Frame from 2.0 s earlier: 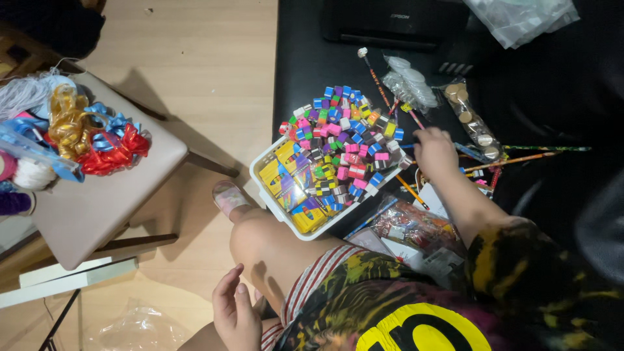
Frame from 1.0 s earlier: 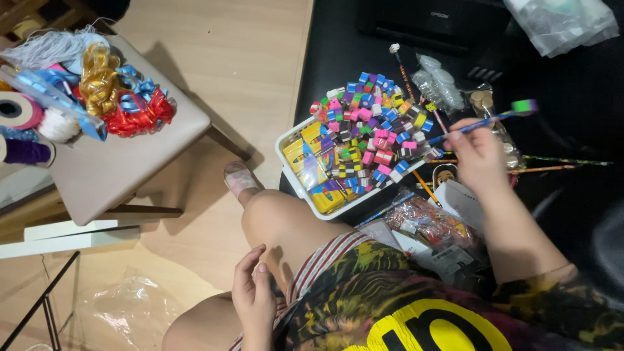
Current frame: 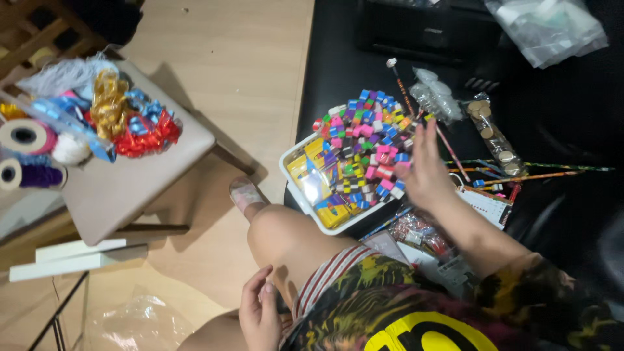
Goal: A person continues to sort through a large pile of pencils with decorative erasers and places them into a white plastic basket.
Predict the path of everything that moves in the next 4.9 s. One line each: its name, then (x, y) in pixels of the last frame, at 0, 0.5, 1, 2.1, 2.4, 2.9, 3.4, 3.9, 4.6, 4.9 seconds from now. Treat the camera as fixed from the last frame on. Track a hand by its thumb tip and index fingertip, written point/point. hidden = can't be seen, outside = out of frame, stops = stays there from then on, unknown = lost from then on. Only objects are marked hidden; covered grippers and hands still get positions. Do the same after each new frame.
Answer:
dark and orange pencil with white eraser: (403, 92) (403, 92) (403, 92) (429, 96) (422, 82) (330, 203) (393, 225) (335, 215) (403, 235) (463, 175)
red pencil with purple and green eraser: hidden hidden hidden (447, 133) (448, 131) (354, 252) (401, 244) (468, 158) hidden hidden
purple patterned pencil: hidden hidden hidden (435, 119) (433, 123) (337, 233) (375, 250) (332, 243) (373, 255) (344, 247)
left hand: (267, 285)/(267, 271) (282, 270)/(283, 257) (283, 269)/(282, 257) (284, 273)/(285, 261) (303, 255)/(305, 241) (350, 230)/(358, 229) (390, 253)/(390, 262) (346, 242)/(351, 230) (378, 259)/(385, 238) (351, 247)/(355, 228)
right hand: (392, 161)/(420, 125) (465, 109)/(446, 98) (402, 117)/(421, 115) (441, 123)/(439, 132) (441, 137)/(433, 146) (362, 272)/(369, 269) (432, 239)/(407, 202) (507, 145)/(516, 127) (426, 236)/(403, 202) (494, 143)/(518, 124)

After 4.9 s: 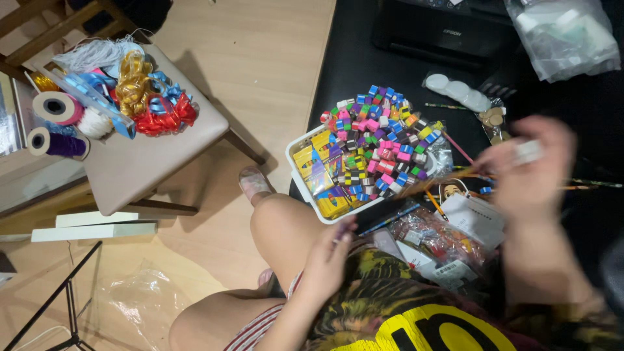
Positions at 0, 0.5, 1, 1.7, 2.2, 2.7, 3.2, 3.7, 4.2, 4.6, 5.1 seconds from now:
white plastic basket of pencils and crayon boxes: (361, 156) (361, 156) (361, 161) (320, 168) (325, 165) (332, 160) (335, 161) (360, 170) stops
dark and orange pencil with white eraser: (463, 173) (492, 158) hidden hidden hidden hidden hidden hidden hidden hidden hidden
purple patterned pencil: (340, 235) (300, 192) (297, 179) (273, 205) (274, 206) (279, 204) (294, 205) (325, 221) (321, 210) (339, 213) (341, 218)
red pencil with white eraser: hidden hidden hidden (385, 129) (422, 124) (416, 180) (420, 183) (569, 142) (443, 147) (447, 157) (443, 152)
blue and purple pencil with blue eraser: hidden hidden hidden hidden (400, 156) (396, 160) (407, 158) (501, 134) (417, 128) (429, 133) (424, 129)
left hand: (347, 235)/(353, 218) (299, 201)/(306, 180) (304, 173)/(300, 157) (278, 202)/(270, 185) (283, 199)/(273, 182) (293, 197)/(279, 180) (302, 202)/(286, 181) (332, 216)/(314, 191) (318, 212)/(307, 193) (336, 217)/(329, 192) (340, 216)/(335, 197)
right hand: (499, 144)/(525, 127) (539, 135)/(548, 133) (473, 143)/(454, 126) (366, 111)/(386, 84) (424, 102)/(422, 106) (401, 166)/(405, 167) (405, 162)/(409, 159) (531, 130)/(543, 130) (420, 129)/(423, 126) (439, 131)/(431, 126) (430, 128)/(421, 127)

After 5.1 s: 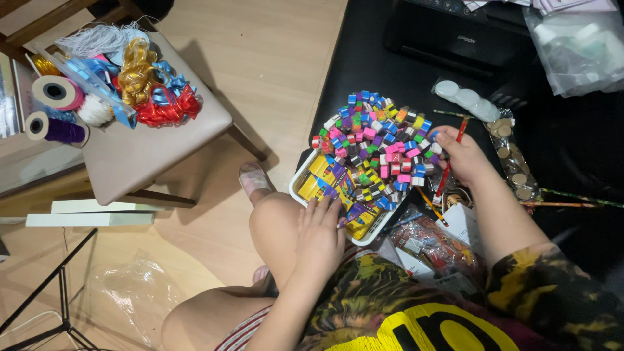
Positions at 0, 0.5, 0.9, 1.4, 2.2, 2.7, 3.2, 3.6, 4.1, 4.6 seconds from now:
purple patterned pencil: (343, 222) (347, 222) (355, 219) (358, 224) (361, 224) (368, 226) (346, 220) (359, 217) (358, 225) (342, 226)
red pencil with white eraser: (450, 161) (446, 162) (480, 169) (330, 175) (504, 138) (448, 140) hidden hidden hidden hidden
small purple and green eraser: hidden (442, 155) (487, 153) (409, 227) (579, 144) (510, 161) (444, 177) (394, 189) (397, 201) (382, 203)
left hand: (343, 220)/(339, 200) (345, 223)/(340, 203) (358, 220)/(365, 199) (369, 202)/(379, 202) (359, 195)/(352, 180) (370, 198)/(361, 183) (349, 202)/(346, 186) (359, 225)/(366, 213) (362, 232)/(365, 212) (352, 229)/(353, 206)
right hand: (439, 135)/(429, 134) (442, 129)/(426, 133) (508, 126)/(480, 146) (381, 236)/(388, 200) (551, 146)/(547, 134) (467, 126)/(464, 121) (450, 147)/(455, 132) (403, 190)/(395, 178) (393, 210)/(389, 191) (391, 210)/(385, 194)

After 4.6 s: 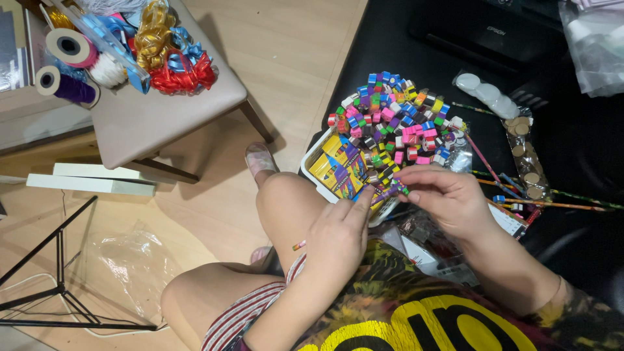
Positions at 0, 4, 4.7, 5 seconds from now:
white plastic basket of pencils and crayon boxes: (374, 150) (374, 150) (380, 154) (387, 136)
left hand: (367, 211)/(370, 188) (290, 292)/(296, 264) (350, 209)/(341, 194) (323, 161)/(314, 145)
right hand: (407, 196)/(403, 179) (444, 139)/(443, 137) (462, 130)/(455, 134) (469, 154)/(461, 152)

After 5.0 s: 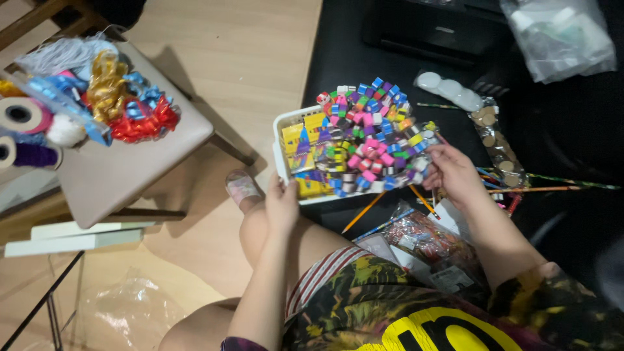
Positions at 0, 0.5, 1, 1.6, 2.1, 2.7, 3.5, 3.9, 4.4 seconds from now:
orange patterned pencil: (462, 176) (462, 176) (474, 185) (427, 224) (380, 209) (439, 177) hidden hidden hidden
left hand: (294, 183)/(282, 168) (288, 192)/(277, 177) (301, 199)/(279, 179) (401, 259)/(401, 226) (349, 211)/(343, 197) (335, 164)/(317, 148) (340, 190)/(320, 167) (346, 193)/(319, 170) (351, 204)/(318, 160)
right hand: (435, 152)/(427, 150) (429, 207)/(430, 198) (443, 185)/(448, 179) (442, 204)/(435, 193) (411, 219)/(403, 206) (487, 174)/(479, 177) (377, 155)/(385, 119) (408, 184)/(426, 179) (411, 203)/(400, 198)

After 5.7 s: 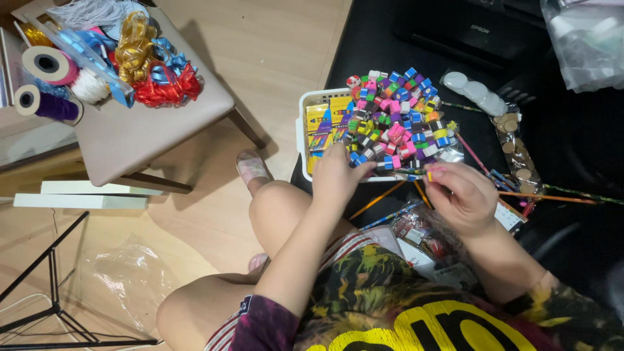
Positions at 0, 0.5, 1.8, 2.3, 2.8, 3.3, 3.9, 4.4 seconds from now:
green pencil with pink and yellow eraser: (402, 173) (403, 163) (469, 167) (464, 150) (464, 140) (452, 154) hidden hidden
left hand: (374, 167)/(346, 162) (371, 181)/(356, 179) (387, 172)/(375, 180) (381, 179)/(368, 177) (374, 173)/(361, 173) (374, 166)/(367, 167) (373, 175)/(364, 165) (364, 172)/(358, 162)
right hand: (419, 178)/(426, 174) (409, 182)/(412, 180) (434, 161)/(446, 158) (458, 174)/(483, 172) (466, 174)/(495, 173) (457, 203)/(471, 205) (393, 188)/(393, 184) (380, 179)/(383, 171)

